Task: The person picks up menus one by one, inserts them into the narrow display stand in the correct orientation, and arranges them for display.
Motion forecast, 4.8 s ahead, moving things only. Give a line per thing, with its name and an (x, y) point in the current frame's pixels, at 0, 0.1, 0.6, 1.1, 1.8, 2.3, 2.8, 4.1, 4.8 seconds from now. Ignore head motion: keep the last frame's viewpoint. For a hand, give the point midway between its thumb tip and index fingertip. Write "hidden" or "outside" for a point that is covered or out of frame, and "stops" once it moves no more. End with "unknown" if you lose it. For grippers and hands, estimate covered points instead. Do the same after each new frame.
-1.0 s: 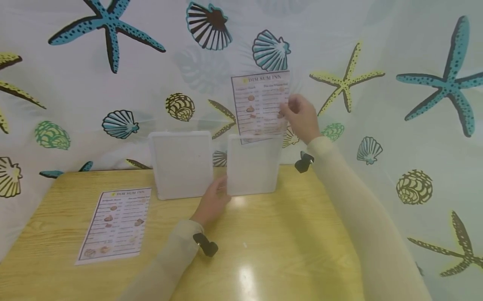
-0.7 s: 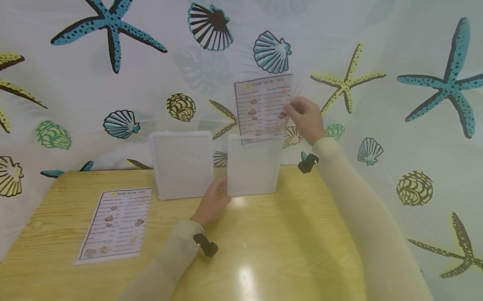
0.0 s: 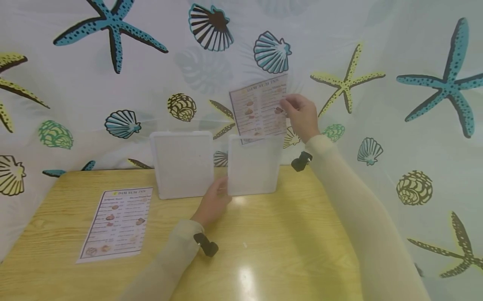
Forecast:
printed dim sum menu sheet: (260, 110) (261, 113) (261, 113) (264, 116) (264, 121) (264, 120) (265, 119) (258, 124) (261, 115)
left hand: (219, 182) (219, 182) (219, 182) (219, 183) (218, 183) (219, 183) (219, 183) (220, 138) (220, 148)
right hand: (264, 106) (264, 106) (264, 109) (265, 106) (266, 109) (265, 104) (267, 109) (264, 115) (265, 117)

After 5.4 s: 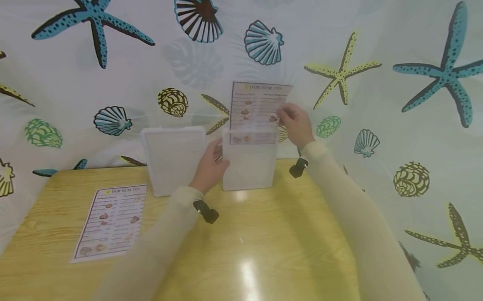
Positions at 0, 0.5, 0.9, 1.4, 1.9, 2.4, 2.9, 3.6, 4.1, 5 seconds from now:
printed dim sum menu sheet: (256, 115) (253, 119) (251, 119) (254, 120) (254, 121) (253, 122) (253, 123) (250, 127) (251, 129) (252, 133)

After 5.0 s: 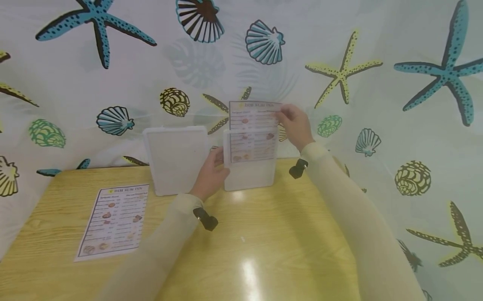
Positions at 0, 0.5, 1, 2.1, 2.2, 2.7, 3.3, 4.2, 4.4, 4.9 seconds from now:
printed dim sum menu sheet: (254, 132) (251, 139) (251, 140) (250, 149) (251, 149) (250, 154) stops
right hand: (258, 116) (256, 122) (256, 122) (254, 127) (255, 124) (256, 128) (250, 130) (251, 135) (251, 136) (252, 143)

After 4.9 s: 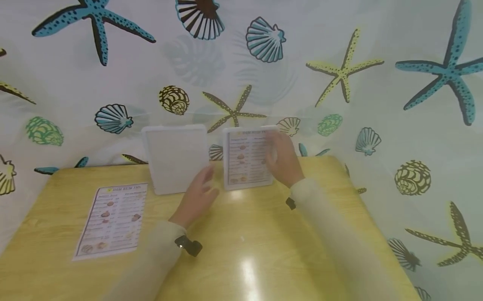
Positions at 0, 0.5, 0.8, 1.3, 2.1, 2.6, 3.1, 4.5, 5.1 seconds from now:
printed dim sum menu sheet: (113, 219) (113, 219) (113, 219) (113, 219) (115, 217) (112, 220) (120, 230) (184, 235) (187, 234)
left hand: (206, 173) (179, 184) (173, 187) (169, 188) (144, 197) (135, 206) (140, 212) (175, 213) (169, 219)
right hand: (252, 142) (233, 169) (228, 176) (230, 180) (240, 184) (235, 192) (235, 194) (232, 197) (229, 199)

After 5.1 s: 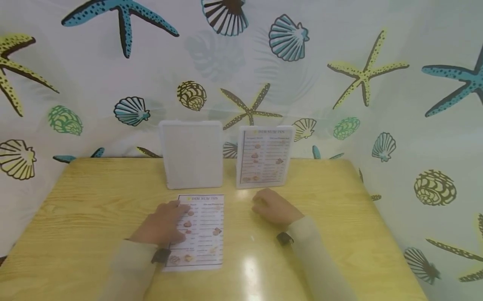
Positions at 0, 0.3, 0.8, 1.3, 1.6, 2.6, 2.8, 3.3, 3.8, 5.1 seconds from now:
printed dim sum menu sheet: (197, 231) (203, 230) (213, 230) (216, 229) (215, 230) (216, 228) (216, 228) (220, 224) stops
left hand: (180, 214) (185, 214) (194, 214) (191, 209) (185, 214) (193, 219) (193, 219) (195, 215) (197, 214) (185, 211)
right hand: (240, 198) (240, 199) (240, 199) (240, 199) (237, 203) (227, 207) (223, 208) (227, 198) (227, 211) (228, 209)

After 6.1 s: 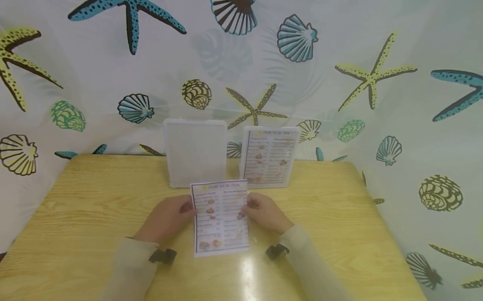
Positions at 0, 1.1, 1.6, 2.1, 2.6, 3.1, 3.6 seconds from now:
printed dim sum menu sheet: (220, 217) (222, 195) (221, 187) (221, 192) (222, 199) (227, 198) (232, 193)
left hand: (188, 205) (190, 204) (191, 193) (190, 191) (190, 191) (193, 190) (157, 161)
right hand: (230, 203) (231, 191) (231, 194) (229, 190) (232, 191) (236, 186) (241, 183)

